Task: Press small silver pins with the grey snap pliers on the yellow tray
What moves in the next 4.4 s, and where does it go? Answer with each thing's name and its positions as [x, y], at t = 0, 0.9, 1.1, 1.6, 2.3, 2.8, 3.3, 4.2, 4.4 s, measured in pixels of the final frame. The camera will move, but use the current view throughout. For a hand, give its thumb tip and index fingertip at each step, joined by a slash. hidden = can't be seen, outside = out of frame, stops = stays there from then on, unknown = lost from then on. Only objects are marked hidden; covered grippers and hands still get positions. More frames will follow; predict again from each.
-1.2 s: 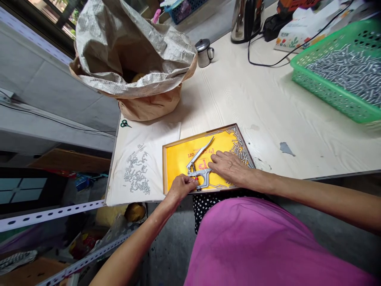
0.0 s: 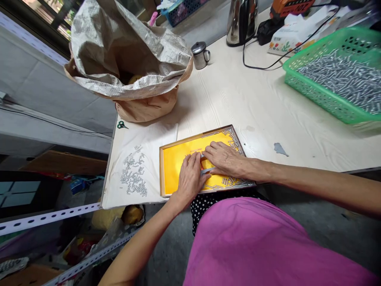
grey snap pliers: [201, 170] [195, 171] [190, 170] [192, 171] [195, 164] [194, 163] [189, 157] [191, 169] [192, 171]
small silver pin: hidden hidden hidden hidden hidden hidden [175, 170] [187, 180] [188, 182]
left hand: [208, 173]/[202, 154] [199, 176]/[197, 166] [216, 186]/[215, 174] [171, 175]/[174, 177] [140, 172]/[142, 171] [142, 169]/[144, 169] [179, 170]/[178, 172] [190, 178]/[187, 182] [191, 182]/[187, 185]
right hand: [206, 170]/[206, 158] [206, 162]/[201, 154] [204, 152]/[203, 154] [205, 175]/[207, 174] [209, 168]/[214, 169] [206, 166]/[211, 168] [203, 162]/[207, 163] [208, 168]/[208, 171] [208, 168]/[207, 171]

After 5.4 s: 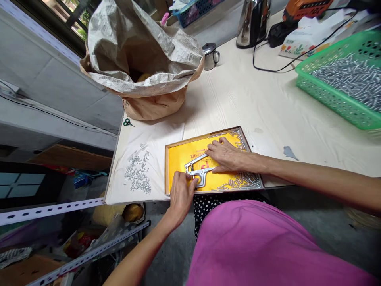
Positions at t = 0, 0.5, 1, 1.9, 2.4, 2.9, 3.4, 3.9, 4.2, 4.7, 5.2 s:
grey snap pliers: [198, 170] [207, 167] [201, 168] [197, 170] [198, 170] [196, 171] [198, 170] [198, 170] [196, 171] [195, 168] [198, 170]
left hand: [195, 177]/[192, 177] [210, 170]/[208, 157] [200, 165]/[196, 157] [176, 158]/[176, 153] [145, 171]/[148, 172] [194, 179]/[192, 182] [194, 180]/[193, 185] [195, 179]/[194, 185] [194, 182]/[194, 186] [191, 178]/[192, 181] [193, 181]/[192, 185]
right hand: [211, 170]/[211, 157] [214, 166]/[214, 159] [213, 172]/[208, 160] [210, 169]/[212, 168] [210, 169]/[212, 167] [210, 167]/[212, 169] [211, 167]/[213, 169] [212, 166]/[214, 169] [211, 167]/[210, 169] [210, 166]/[211, 169] [210, 170]/[211, 166]

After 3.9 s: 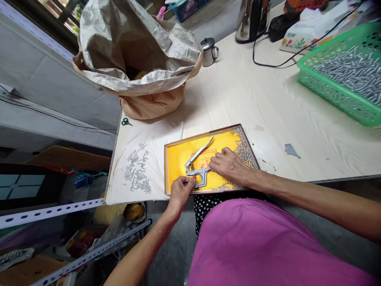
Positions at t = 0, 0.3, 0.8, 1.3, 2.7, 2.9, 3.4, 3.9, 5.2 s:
grey snap pliers: [198, 170] [196, 171] [195, 168] [199, 170] [200, 170] [199, 171] [206, 168] [206, 166] [205, 147]
left hand: [196, 179]/[195, 185] [194, 182]/[195, 186] [192, 178]/[192, 181] [194, 181]/[193, 185] [198, 182]/[195, 188] [199, 181]/[196, 186] [211, 173]/[205, 156] [211, 165]/[210, 165] [181, 169]/[183, 168]
right hand: [212, 165]/[214, 168] [211, 167]/[210, 169] [210, 165]/[211, 168] [210, 169]/[211, 165] [206, 166]/[202, 149] [212, 171]/[202, 149] [209, 168]/[209, 156] [211, 163]/[210, 165] [228, 123]/[228, 125]

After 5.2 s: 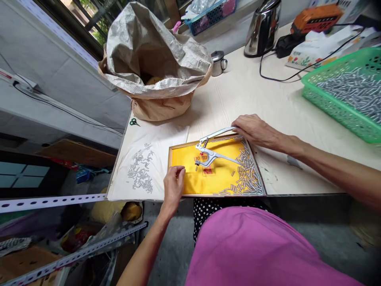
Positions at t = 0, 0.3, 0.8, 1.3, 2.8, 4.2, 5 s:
grey snap pliers: [208, 152] [219, 152] [209, 162] [203, 160] [197, 168] [200, 175] [204, 169]
left hand: [184, 170]/[186, 170] [154, 168]/[156, 168] [149, 161]/[152, 162] [149, 160]/[151, 162] [195, 176]/[192, 179] [196, 181]/[192, 172] [204, 174]/[202, 168]
right hand: [232, 130]/[233, 132] [245, 130]/[244, 130] [232, 140]/[232, 141] [224, 139]/[228, 142] [208, 145]/[210, 147] [214, 174]/[209, 166] [211, 168]/[210, 168]

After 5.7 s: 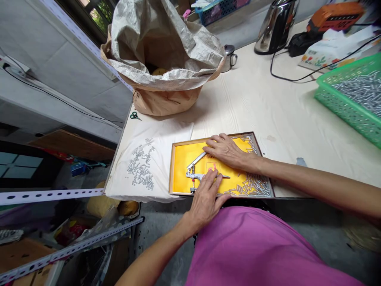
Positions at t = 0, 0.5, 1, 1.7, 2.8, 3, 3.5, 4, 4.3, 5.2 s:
grey snap pliers: [196, 174] [200, 172] [205, 167] [206, 166] [205, 166] [205, 167] [205, 166] [207, 168] [214, 169] [199, 173]
small silver pin: hidden hidden hidden [151, 152] [199, 176] [200, 176] [200, 177] hidden hidden hidden
left hand: [229, 195]/[223, 176] [147, 164]/[150, 162] [150, 151]/[153, 151] [150, 153]/[152, 153] [199, 175]/[197, 178] [199, 177]/[198, 181] [199, 177]/[197, 181] [209, 174]/[204, 161] [218, 174]/[217, 157] [229, 185]/[229, 184]
right hand: [209, 152]/[207, 151] [216, 174]/[218, 177] [217, 173]/[224, 172] [217, 173]/[221, 171] [222, 170]/[220, 172] [220, 170]/[219, 171] [218, 173]/[211, 148] [217, 170]/[208, 155] [219, 173]/[216, 153] [221, 148]/[222, 150]

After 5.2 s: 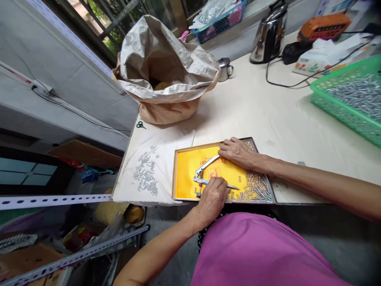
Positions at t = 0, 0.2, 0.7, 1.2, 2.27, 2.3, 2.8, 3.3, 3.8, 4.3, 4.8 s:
grey snap pliers: [202, 178] [202, 177] [207, 182] [207, 181] [209, 179] [210, 179] [209, 180] [209, 180] [210, 180] [210, 181] [216, 177]
small silver pin: hidden hidden hidden [165, 158] [204, 187] [204, 187] [204, 189] [204, 190] [204, 190] [203, 190] hidden
left hand: [231, 190]/[232, 189] [222, 184]/[223, 181] [158, 158]/[161, 161] [165, 157]/[165, 159] [206, 185]/[203, 189] [206, 186]/[204, 190] [206, 188]/[202, 193] [204, 190]/[201, 194] [205, 189]/[201, 194] [205, 190]/[201, 194] [220, 180]/[218, 162]
right hand: [223, 154]/[224, 156] [224, 158]/[221, 159] [225, 158]/[219, 159] [223, 158]/[220, 159] [223, 156]/[222, 157] [223, 156]/[222, 157] [223, 157]/[221, 157] [224, 157]/[222, 158] [226, 187]/[216, 158] [228, 185]/[217, 163] [224, 178]/[214, 159]

